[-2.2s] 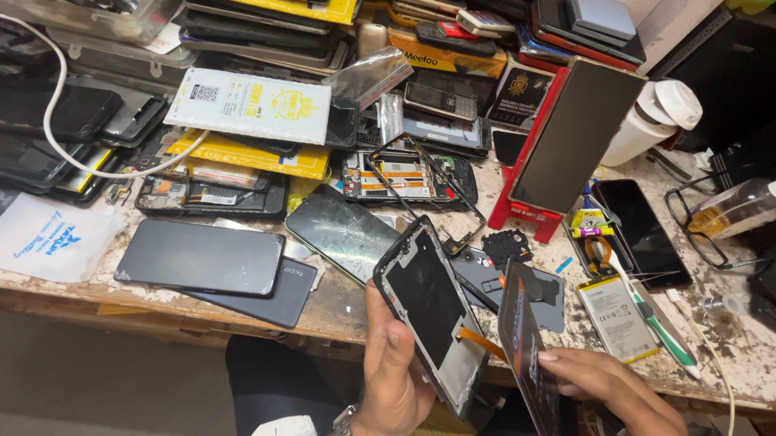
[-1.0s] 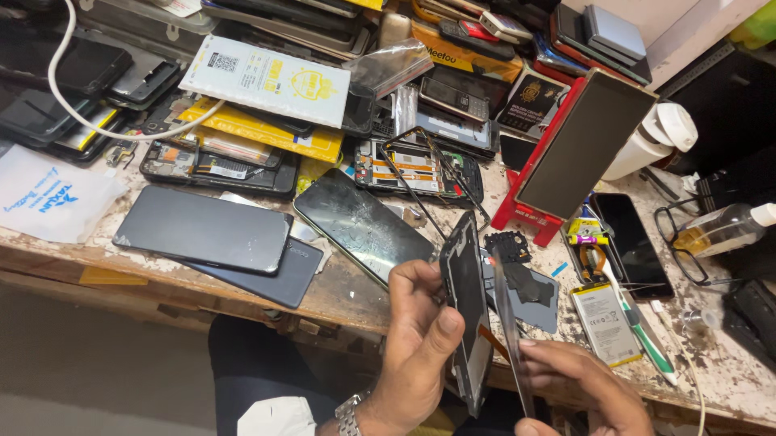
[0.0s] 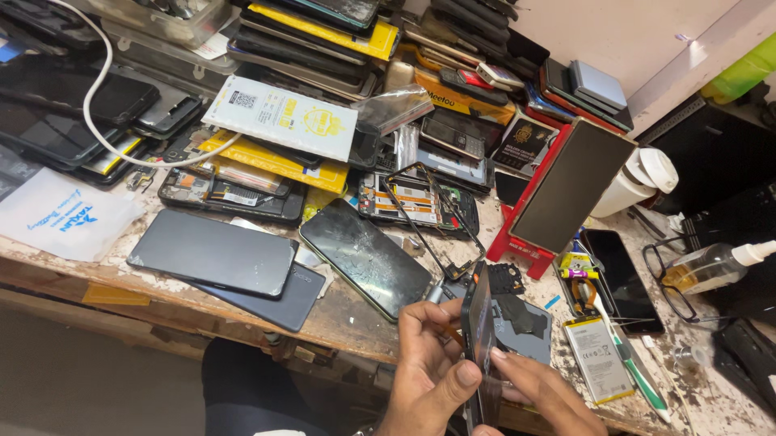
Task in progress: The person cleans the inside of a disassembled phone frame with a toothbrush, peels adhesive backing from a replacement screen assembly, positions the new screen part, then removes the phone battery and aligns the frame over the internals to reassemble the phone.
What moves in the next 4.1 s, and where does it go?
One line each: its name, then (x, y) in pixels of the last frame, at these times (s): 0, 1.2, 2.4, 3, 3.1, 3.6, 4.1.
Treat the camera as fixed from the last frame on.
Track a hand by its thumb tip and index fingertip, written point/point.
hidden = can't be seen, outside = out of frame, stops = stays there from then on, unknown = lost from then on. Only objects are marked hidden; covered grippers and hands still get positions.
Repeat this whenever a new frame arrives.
opened phone body with blue circuit board: (472, 345) (533, 346) (457, 360) (468, 379) (470, 381) (470, 381) (477, 380)
left hand: (470, 365)/(444, 313) (458, 308)/(460, 269) (439, 314)/(439, 307) (451, 341)/(450, 331) (456, 342)/(456, 331) (437, 357)/(445, 319) (443, 363)/(451, 322)
right hand: (490, 419)/(496, 355) (603, 391)/(531, 354) (510, 400)/(503, 368) (482, 366)/(505, 323) (485, 365)/(505, 323) (485, 364)/(495, 329) (474, 385)/(482, 370)

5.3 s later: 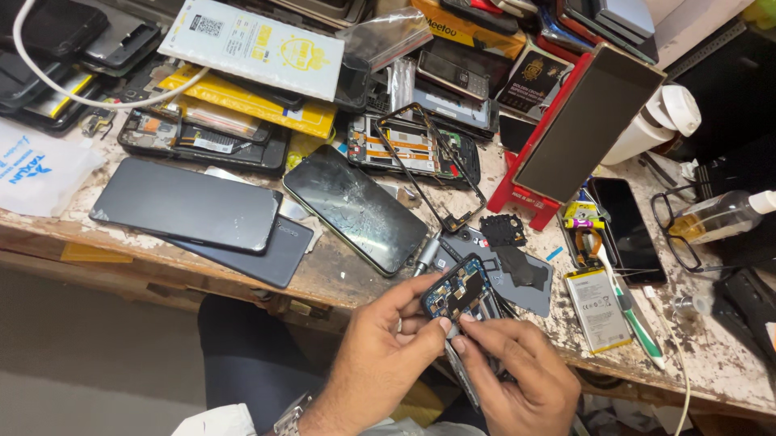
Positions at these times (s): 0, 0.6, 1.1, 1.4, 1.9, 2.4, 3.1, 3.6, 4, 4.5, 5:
opened phone body with blue circuit board: (473, 333) (472, 330) (472, 330) (474, 329) (470, 322) (470, 307) (471, 318) (464, 320) (462, 318) (457, 315) (444, 310)
left hand: (443, 325)/(451, 278) (445, 324)/(454, 278) (446, 324)/(454, 278) (447, 322)/(453, 277) (446, 320)/(451, 275) (425, 287)/(431, 240) (430, 310)/(434, 263) (429, 322)/(430, 274) (429, 323)/(429, 275) (414, 290)/(418, 245) (439, 337)/(436, 285)
right hand: (459, 341)/(471, 315) (460, 339)/(468, 315) (459, 341)/(468, 314) (458, 340)/(468, 313) (455, 344)/(457, 313) (485, 355)/(528, 282) (464, 330)/(484, 304) (453, 327)/(477, 310) (450, 325)/(480, 302) (471, 350)/(478, 300) (486, 327)/(480, 300)

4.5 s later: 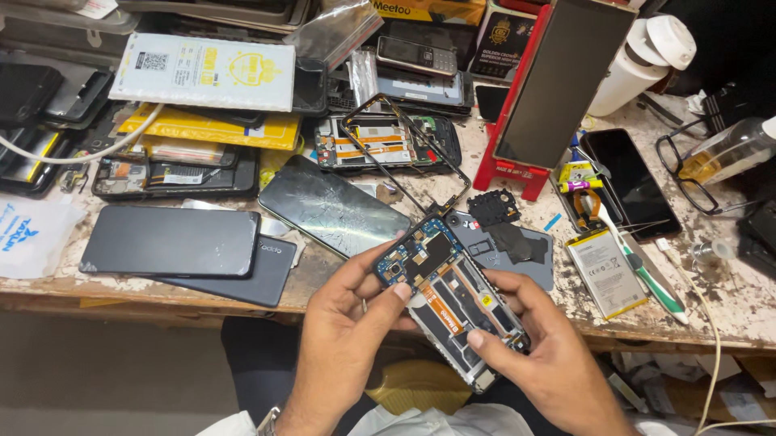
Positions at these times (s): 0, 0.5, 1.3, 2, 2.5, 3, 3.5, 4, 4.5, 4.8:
opened phone body with blue circuit board: (453, 305) (442, 300) (442, 309) (451, 300) (463, 297) (480, 305) (484, 306) (490, 308) (484, 307) (483, 308)
silver battery with yellow edges: (607, 272) (607, 272) (607, 272) (609, 276) (637, 280) (513, 321) (497, 326) (501, 327) (495, 325) (494, 326)
left hand: (401, 289)/(402, 242) (437, 330)/(429, 278) (420, 337)/(410, 280) (430, 320)/(424, 265) (441, 314)/(440, 264) (460, 327)/(462, 274) (465, 331)/(464, 271) (471, 331)/(471, 276) (465, 332)/(464, 275) (465, 335)/(461, 273)
right hand: (474, 337)/(477, 284) (489, 310)/(481, 283) (458, 323)/(487, 268) (588, 296)/(647, 251) (664, 265)/(665, 238) (539, 308)/(540, 275) (524, 314)/(531, 287) (528, 317)/(535, 292) (524, 318)/(537, 297) (518, 320)/(542, 296)

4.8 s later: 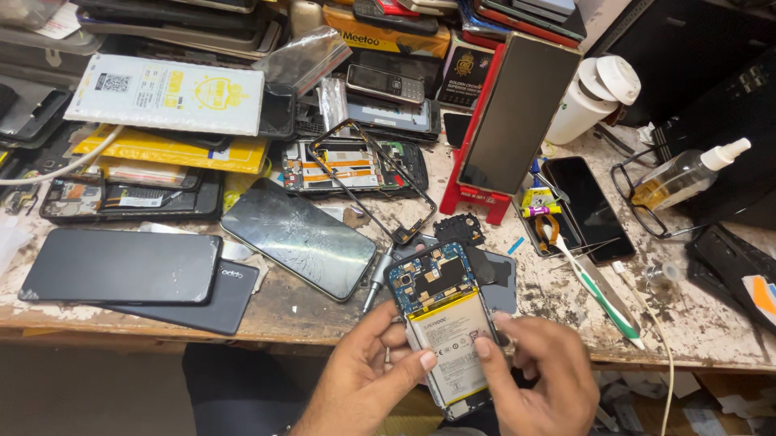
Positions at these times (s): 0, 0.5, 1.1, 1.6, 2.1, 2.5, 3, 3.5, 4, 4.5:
opened phone body with blue circuit board: (446, 331) (445, 333) (436, 325) (433, 322) (446, 333) (446, 339) (449, 340) (445, 346) (436, 356) (433, 350)
silver battery with yellow edges: (456, 349) (454, 354) (445, 344) (450, 354) (455, 360) (454, 361) (453, 360) (444, 368) (432, 379) (428, 371)
left hand: (427, 358)/(425, 296) (422, 360)/(421, 298) (415, 356)/(410, 293) (414, 355)/(408, 291) (421, 362)/(421, 300) (423, 366)/(426, 306) (427, 366)/(430, 305) (422, 371)/(421, 308) (413, 374)/(414, 316) (417, 376)/(411, 317)
right hand: (480, 342)/(502, 318) (495, 352)/(496, 313) (482, 353)/(500, 331) (514, 359)/(500, 348) (491, 329)/(494, 306) (497, 325)/(501, 316) (484, 334)/(493, 314) (471, 337)/(473, 309) (475, 324)/(474, 305) (463, 324)/(469, 311)

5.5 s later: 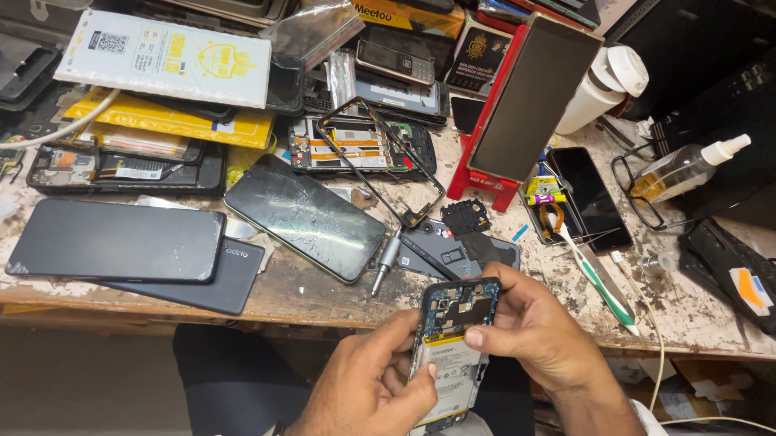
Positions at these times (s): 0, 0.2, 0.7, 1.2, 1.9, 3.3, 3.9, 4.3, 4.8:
opened phone body with blue circuit board: (451, 354) (452, 353) (442, 349) (445, 344) (399, 337) (408, 327) (398, 324) (397, 325) (380, 316)
silver battery with yellow edges: (449, 378) (450, 375) (439, 371) (441, 374) (404, 359) (415, 345) (405, 343) (403, 347) (387, 334)
left hand: (428, 375)/(433, 317) (428, 381)/(430, 321) (421, 373)/(424, 315) (422, 378)/(428, 316) (385, 343)/(382, 298) (393, 336)/(388, 293) (386, 331)/(380, 295) (394, 337)/(379, 286) (371, 319)/(357, 274)
right hand: (471, 336)/(477, 305) (470, 337)/(483, 308) (449, 344)/(457, 306) (441, 342)/(465, 313) (453, 348)/(439, 321) (447, 326)/(441, 315) (427, 347)/(430, 310) (425, 356)/(429, 319) (487, 239)/(480, 198)

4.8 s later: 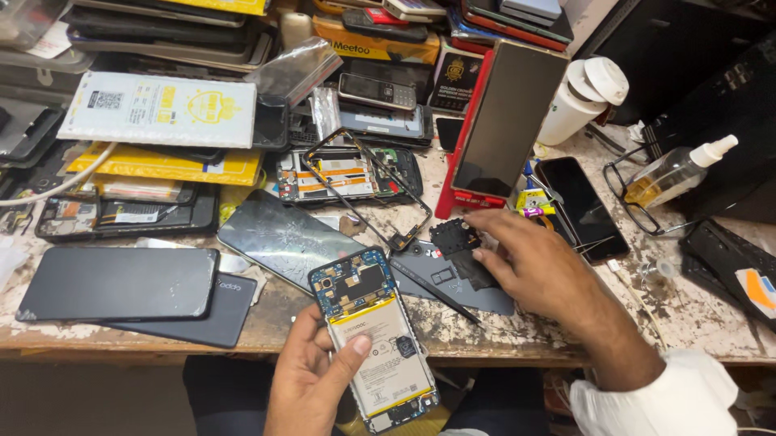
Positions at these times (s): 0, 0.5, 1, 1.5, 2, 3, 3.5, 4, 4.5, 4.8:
opened phone body with blue circuit board: (373, 340) (378, 342) (383, 345) (386, 351) (368, 350) (378, 350) (370, 348) (371, 349) (360, 341) (366, 335)
black motherboard cover with graphite flap: (464, 251) (463, 250) (470, 244) (524, 211) (547, 236) (528, 251) (536, 269) hidden hidden hidden
hollow black phone rim frame: (366, 188) (366, 188) (366, 188) (366, 188) (366, 188) (366, 188) (366, 188) (366, 188) (372, 189) (404, 169)
left hand: (363, 344)/(350, 299) (366, 344)/(355, 298) (374, 346)/(363, 304) (378, 347)/(365, 305) (360, 350)/(348, 311) (369, 349)/(357, 311) (361, 352)/(350, 312) (361, 350)/(350, 308) (349, 342)/(337, 303) (355, 339)/(342, 299)
right hand: (476, 257)/(468, 216) (471, 258)/(449, 214) (495, 239)/(466, 215) (516, 218)/(525, 165) (547, 231)/(540, 208) (539, 238)/(535, 218) (546, 265)/(537, 235) (444, 260)/(451, 222) (391, 254)/(393, 192) (413, 232)/(410, 190)

